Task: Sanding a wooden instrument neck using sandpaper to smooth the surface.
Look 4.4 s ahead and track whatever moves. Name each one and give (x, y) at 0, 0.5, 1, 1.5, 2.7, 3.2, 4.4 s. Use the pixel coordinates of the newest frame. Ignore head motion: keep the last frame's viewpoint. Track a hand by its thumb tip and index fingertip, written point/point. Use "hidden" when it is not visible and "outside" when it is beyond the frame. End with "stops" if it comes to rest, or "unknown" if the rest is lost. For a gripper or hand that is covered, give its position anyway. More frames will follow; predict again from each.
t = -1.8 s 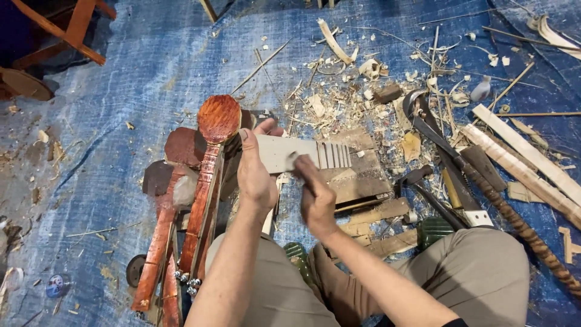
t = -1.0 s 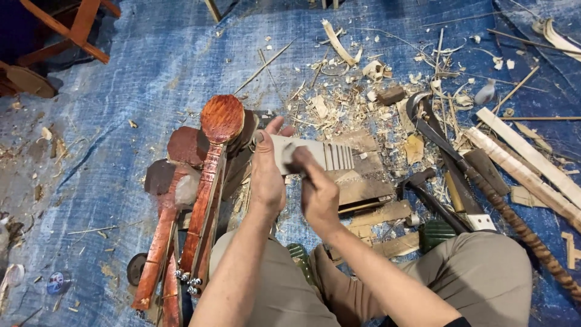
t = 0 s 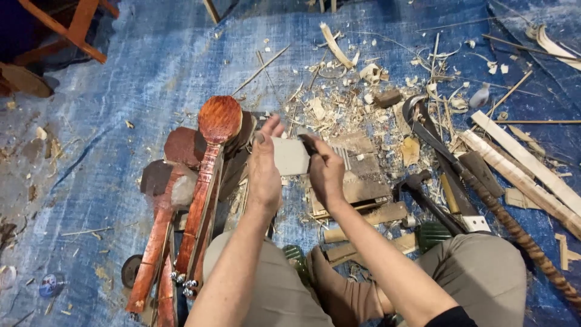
small folded piece of sandpaper: (307, 142) (296, 142) (282, 155) (280, 161) (344, 148) (334, 142) (328, 169)
left hand: (253, 131)/(275, 114) (252, 131)/(274, 115) (248, 131)/(273, 113) (245, 130)/(275, 112) (285, 141)/(279, 120) (285, 143)/(280, 124) (278, 138)/(275, 122)
right hand: (311, 149)/(299, 131) (298, 161)/(285, 138) (294, 173)/(280, 154) (295, 180)/(276, 162) (343, 156)/(333, 146) (336, 154)/(334, 147) (330, 172)/(319, 158)

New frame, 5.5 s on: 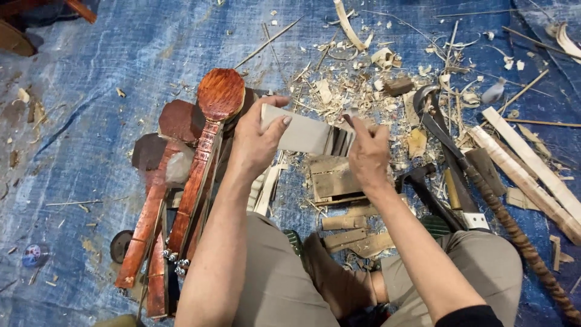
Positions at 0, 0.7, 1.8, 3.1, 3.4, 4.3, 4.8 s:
small folded piece of sandpaper: (349, 123) (338, 135) (346, 125) (345, 143) (339, 139) (350, 118) (355, 133)
right hand: (357, 131)/(348, 119) (326, 140)/(336, 150) (359, 131)/(345, 114) (348, 156)/(339, 142) (336, 154)/(338, 157) (354, 136)/(341, 123) (359, 147)/(348, 132)

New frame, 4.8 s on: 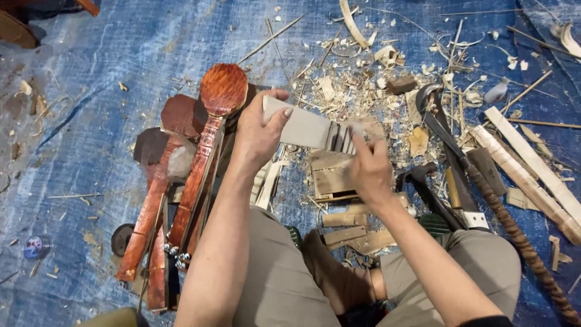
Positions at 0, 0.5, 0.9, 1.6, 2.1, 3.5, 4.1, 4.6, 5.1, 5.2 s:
pale grooved wooden instrument neck: (310, 128) (310, 131) (309, 130) (311, 127) (310, 128) (310, 127) (308, 126) (311, 129) (321, 140) (322, 139)
small folded piece of sandpaper: (355, 133) (337, 159) (338, 135) (335, 161) (338, 136) (355, 147) (349, 154) (341, 168) (384, 216) (381, 219)
left hand: (290, 113)/(288, 98) (289, 113)/(286, 98) (288, 113)/(286, 98) (289, 111)/(287, 96) (289, 114)/(288, 97) (287, 111)/(286, 96) (287, 110)/(284, 94) (287, 112)/(285, 97) (297, 111)/(291, 92) (293, 106)/(284, 86)
right hand: (359, 147)/(348, 132) (344, 163)/(333, 151) (329, 140)/(330, 147) (340, 167)/(328, 156) (331, 149)/(330, 134) (352, 152)/(352, 152) (350, 160)/(344, 153) (338, 170)/(341, 171) (390, 206)/(396, 207) (385, 210)/(393, 212)

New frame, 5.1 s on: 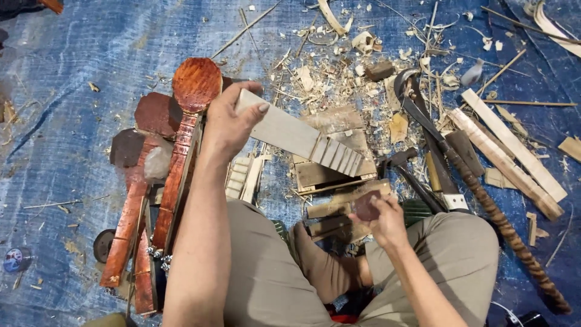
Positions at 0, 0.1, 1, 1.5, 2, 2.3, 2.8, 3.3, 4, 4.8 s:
pale grooved wooden instrument neck: (295, 135) (295, 134) (297, 122) (299, 115) (291, 115) (293, 115) (287, 115) (289, 116) (281, 121) (283, 119)
small folded piece of sandpaper: (366, 205) (363, 208) (354, 203) (355, 196) (366, 205) (362, 198) (351, 186) (353, 163) (354, 157) (352, 171)
left hand: (268, 107)/(260, 88) (263, 102)/(253, 82) (289, 100)/(280, 75) (294, 96)/(285, 68) (289, 96)/(281, 68) (287, 98)/(282, 71) (273, 97)/(265, 70) (275, 98)/(269, 83) (272, 92)/(260, 88) (265, 102)/(252, 73)
right hand: (371, 195)/(377, 196) (367, 200)/(374, 201) (371, 208)/(373, 203) (344, 198)/(357, 201) (366, 209)/(369, 208) (368, 213)/(370, 197) (361, 197)/(359, 185) (365, 166)/(360, 154) (351, 173)/(347, 162) (350, 176)/(349, 180)

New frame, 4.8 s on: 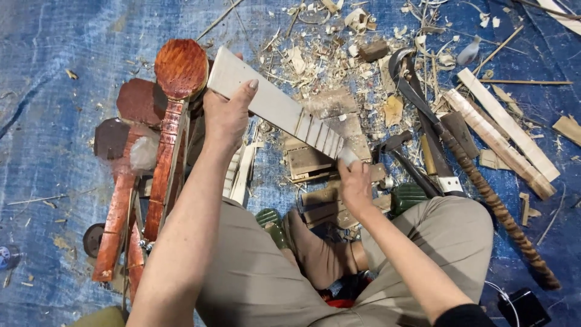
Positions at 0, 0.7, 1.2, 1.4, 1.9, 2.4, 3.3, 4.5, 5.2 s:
small folded piece of sandpaper: (348, 157) (357, 148) (352, 161) (354, 138) (356, 137) (354, 141) (347, 156) (349, 152) (348, 127)
left hand: (256, 88)/(240, 56) (267, 78)/(254, 72) (258, 88)/(244, 56) (268, 76)/(253, 76) (267, 77)/(256, 71) (269, 76)/(260, 77) (268, 76)/(258, 78) (267, 76)/(257, 77) (271, 73)/(260, 76)
right hand: (346, 163)/(344, 166) (352, 161)/(353, 156) (353, 167)/(346, 163) (354, 151)/(346, 144) (356, 151)/(348, 144) (354, 155)/(344, 149) (345, 167)/(336, 162) (351, 159)/(343, 158) (348, 139)/(342, 137)

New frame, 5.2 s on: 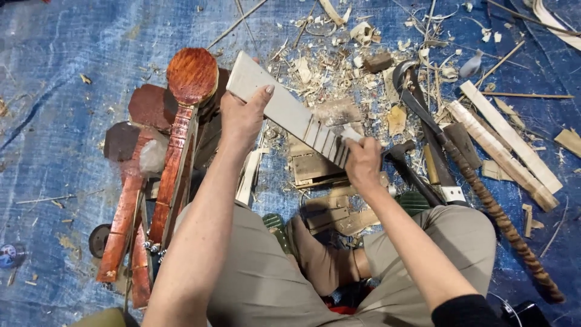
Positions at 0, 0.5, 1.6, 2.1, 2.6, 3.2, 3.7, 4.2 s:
small folded piece of sandpaper: (351, 134) (352, 140) (372, 154) (348, 140) (344, 154) (352, 131) (346, 132) (340, 152)
right hand: (352, 145)/(346, 143) (352, 151)/(344, 151) (379, 162)/(377, 155) (356, 152)/(351, 141) (349, 156)/(340, 149) (352, 144)/(347, 143) (348, 143)/(340, 145) (342, 159)/(337, 164)

